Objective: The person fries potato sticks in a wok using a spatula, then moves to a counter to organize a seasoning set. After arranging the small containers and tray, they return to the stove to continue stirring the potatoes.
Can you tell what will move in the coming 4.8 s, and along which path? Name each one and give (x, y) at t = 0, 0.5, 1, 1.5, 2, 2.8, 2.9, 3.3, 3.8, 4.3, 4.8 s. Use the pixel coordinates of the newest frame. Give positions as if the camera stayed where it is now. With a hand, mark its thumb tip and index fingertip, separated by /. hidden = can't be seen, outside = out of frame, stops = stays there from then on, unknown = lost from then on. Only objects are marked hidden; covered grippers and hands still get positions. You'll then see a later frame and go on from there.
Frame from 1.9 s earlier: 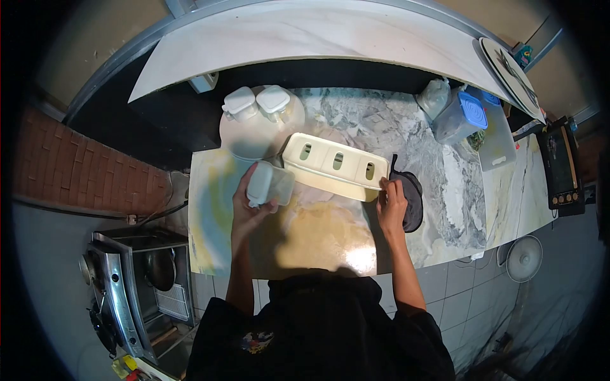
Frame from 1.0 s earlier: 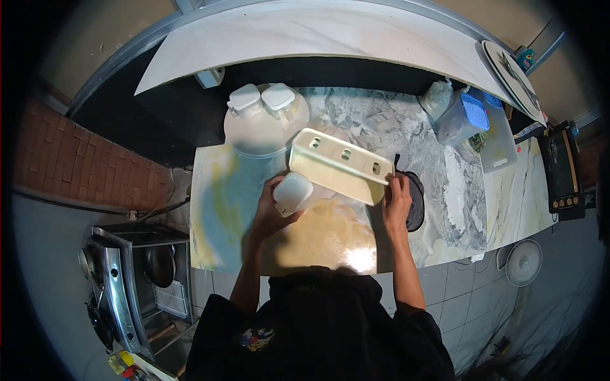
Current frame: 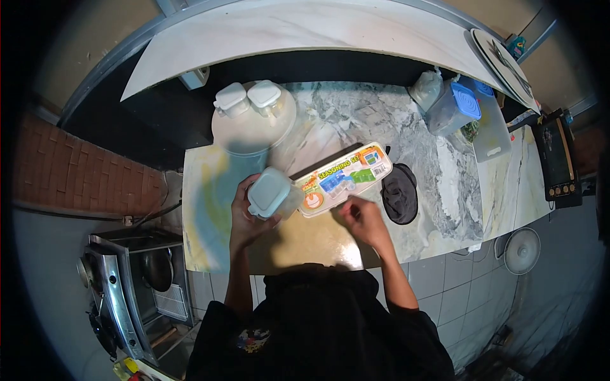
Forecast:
cream seasoning set rack with colorful label: (342, 179) (339, 161) (332, 157) (331, 149) (332, 146) (344, 140) (344, 140) (347, 140) (343, 140) (342, 137) (334, 129)
small clear seasoning container with white lid: (274, 194) (281, 199) (302, 199) (296, 178) (298, 162) hidden hidden hidden hidden hidden hidden
small clear seasoning container with white lid: (266, 98) (266, 98) (266, 98) (266, 98) (266, 98) (266, 98) (266, 98) (271, 86) (351, 190) (346, 158) hidden
left hand: (280, 216)/(259, 175) (285, 221)/(269, 181) (305, 215)/(287, 184) (310, 192)/(280, 182) (315, 163)/(285, 153) (312, 163)/(309, 142) (309, 165)/(307, 145) (309, 165)/(309, 147) (317, 165)/(313, 142) (316, 162)/(314, 140) (313, 161)/(307, 138)
right hand: (345, 216)/(343, 204) (352, 175)/(351, 138) (323, 216)/(326, 195) (353, 177)/(361, 153) (355, 161)/(345, 138) (295, 113)/(299, 104) (274, 105)/(284, 99) (279, 98)/(279, 98) (363, 200)/(368, 211) (344, 162)/(346, 169) (299, 154)/(304, 154)

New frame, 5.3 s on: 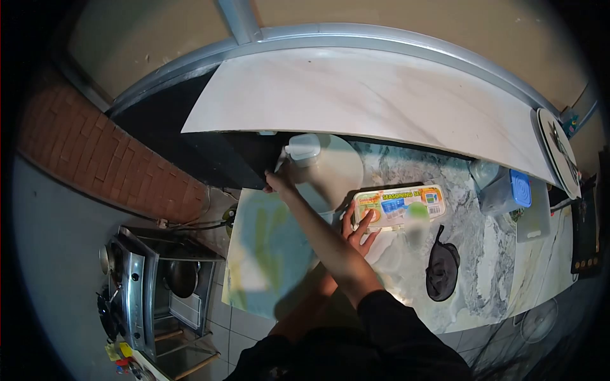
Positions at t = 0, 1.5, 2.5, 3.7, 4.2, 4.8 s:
cream seasoning set rack with colorful label: (398, 207) (404, 209) (402, 207) (410, 196) (411, 157) (394, 148)
small clear seasoning container with white lid: hidden hidden hidden (385, 219) (392, 173) (377, 163)
small clear seasoning container with white lid: hidden hidden hidden (411, 218) (413, 177) (398, 167)
small clear seasoning container with white lid: (304, 150) (314, 147) (434, 243) (435, 217) (431, 180) (419, 171)
left hand: (376, 234)/(373, 211) (381, 235)/(381, 214) (380, 234)/(381, 215) (388, 226)/(389, 205) (391, 173)/(391, 155) (372, 167)/(372, 142)
right hand: (262, 169)/(280, 156) (282, 153)/(283, 156) (438, 253)/(428, 262) (441, 219)/(464, 197) (429, 182)/(436, 156) (422, 175)/(424, 151)

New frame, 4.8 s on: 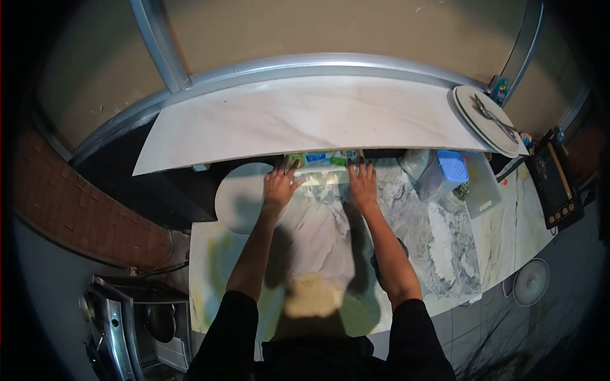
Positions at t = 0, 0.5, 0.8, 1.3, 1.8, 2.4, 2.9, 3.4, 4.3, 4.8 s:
slotted metal spatula: hidden hidden hidden hidden hidden (100, 345) (100, 345) (100, 345) (97, 351) (99, 362)
left hand: (300, 183)/(296, 161) (286, 200)/(277, 180) (255, 241)/(245, 231) (266, 236)/(254, 234) (255, 318)/(258, 316) outside outside outside outside outside
right hand: (352, 181)/(347, 158) (357, 187)/(356, 163) (367, 220)/(372, 202) (380, 269)/(383, 256) (270, 304)/(263, 301) outside outside (112, 358)/(107, 353) (96, 347)/(92, 343) (99, 361)/(97, 357)

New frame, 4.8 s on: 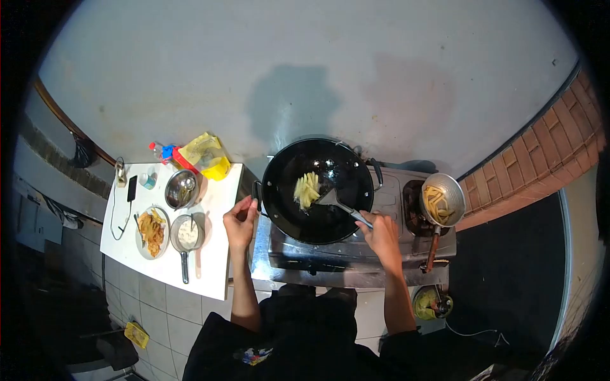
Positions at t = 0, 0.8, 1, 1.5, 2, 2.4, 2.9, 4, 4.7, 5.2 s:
slotted metal spatula: (345, 207) (344, 203) (342, 191) (356, 186) (335, 181) (332, 185) (345, 185) (333, 178) (329, 186) (330, 189)
left hand: (255, 202)/(249, 197) (257, 209)/(254, 201) (259, 209)/(254, 201) (258, 209)/(253, 201) (246, 209)/(242, 202) (238, 210)/(235, 204) (254, 202)/(251, 197) (251, 203)/(250, 200) (253, 201)/(252, 198) (254, 199)/(253, 196)
right hand: (359, 223)/(364, 213) (353, 219)/(360, 210) (356, 211)/(361, 204) (373, 185)/(374, 189) (352, 160)/(354, 172) (349, 160)/(353, 172) (356, 160)/(361, 170) (350, 158)/(355, 171) (345, 162)/(350, 176) (349, 168)/(352, 178)

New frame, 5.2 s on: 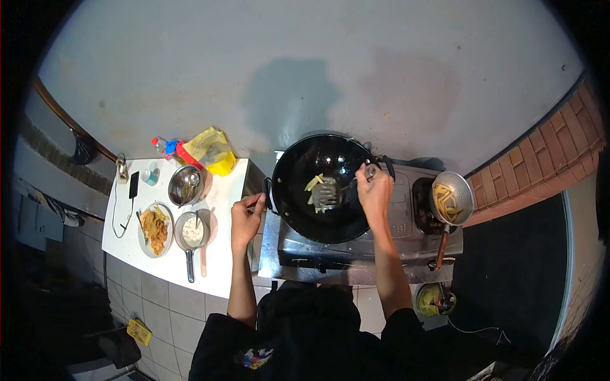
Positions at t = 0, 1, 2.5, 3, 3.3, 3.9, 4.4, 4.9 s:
slotted metal spatula: (342, 187) (357, 181) (359, 186) (352, 192) (350, 192) (345, 189) (343, 193) (340, 197)
right hand: (363, 165)/(366, 176) (368, 167)/(372, 176) (371, 189)/(374, 185) (364, 189)/(365, 190) (362, 189)/(362, 193) (367, 183)/(363, 190) (359, 187)/(357, 191) (356, 191)/(353, 195)

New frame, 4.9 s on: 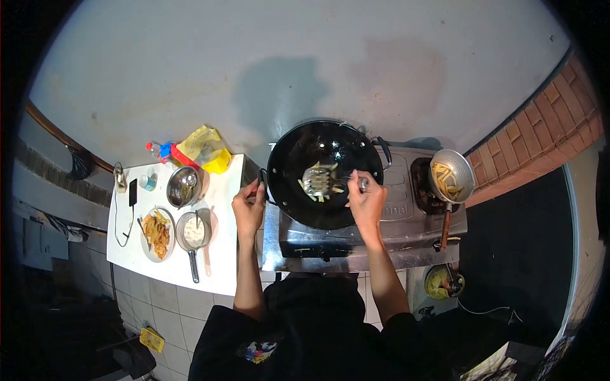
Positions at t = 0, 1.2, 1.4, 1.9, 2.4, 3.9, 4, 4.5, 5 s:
slotted metal spatula: (336, 181) (327, 176) (352, 171) (372, 196) (385, 201) (388, 192) (388, 189) (383, 158) (361, 151)
right hand: (351, 173)/(349, 178) (340, 182)/(338, 175) (375, 174)/(372, 171) (394, 216)/(390, 203) (412, 228)/(414, 216) (412, 216)/(414, 208) (412, 208)/(416, 199) (392, 155)/(396, 154) (366, 149)/(369, 144)

